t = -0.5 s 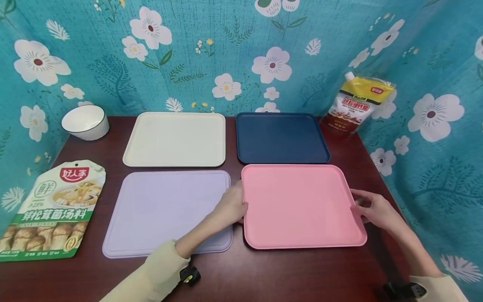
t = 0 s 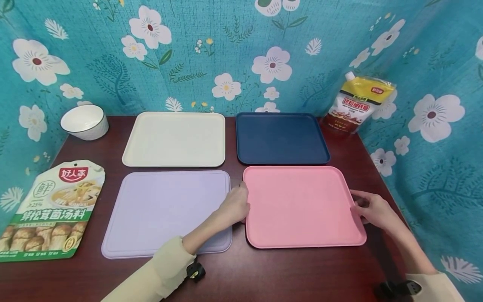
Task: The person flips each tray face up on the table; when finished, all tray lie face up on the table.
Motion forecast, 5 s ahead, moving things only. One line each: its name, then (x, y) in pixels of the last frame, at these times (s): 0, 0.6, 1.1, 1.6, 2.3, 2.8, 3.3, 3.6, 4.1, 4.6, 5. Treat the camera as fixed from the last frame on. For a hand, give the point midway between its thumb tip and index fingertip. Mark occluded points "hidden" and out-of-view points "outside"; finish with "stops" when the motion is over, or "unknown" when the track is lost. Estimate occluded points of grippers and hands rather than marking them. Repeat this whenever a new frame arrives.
pink tray: (303, 206) (301, 204) (298, 205) (280, 217) stops
lavender tray: (169, 212) (169, 212) (169, 212) (169, 212) (169, 212) (169, 212) (166, 213) (165, 212) (152, 209) (140, 200) (147, 193)
left hand: (249, 197) (249, 197) (248, 196) (217, 191) (111, 214) (114, 221) (113, 219) (109, 217) (86, 215) (75, 193) (101, 178)
right hand: (355, 201) (353, 200) (352, 200) (347, 205) (242, 212) (227, 213) (229, 210) (230, 209) (228, 211) (215, 214) (209, 215)

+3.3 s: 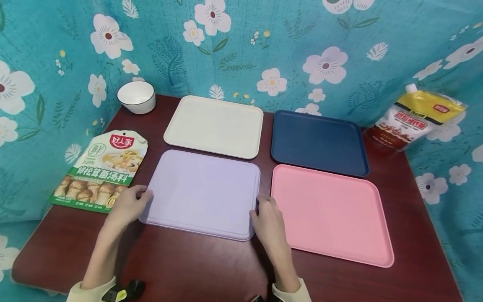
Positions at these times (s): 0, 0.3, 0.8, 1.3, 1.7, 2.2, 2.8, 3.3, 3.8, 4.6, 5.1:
lavender tray: (202, 194) (201, 193) (192, 187) (185, 175) (194, 169) (227, 168) (276, 177) (270, 190) (265, 206) (239, 192) (213, 196)
left hand: (151, 191) (148, 188) (134, 181) (133, 157) (160, 146) (217, 151) (301, 178) (302, 186) (206, 191) (177, 187) (158, 188)
right hand: (259, 204) (261, 204) (258, 205) (245, 205) (239, 205) (256, 167) (303, 109) (325, 131) (338, 170) (311, 184) (279, 197)

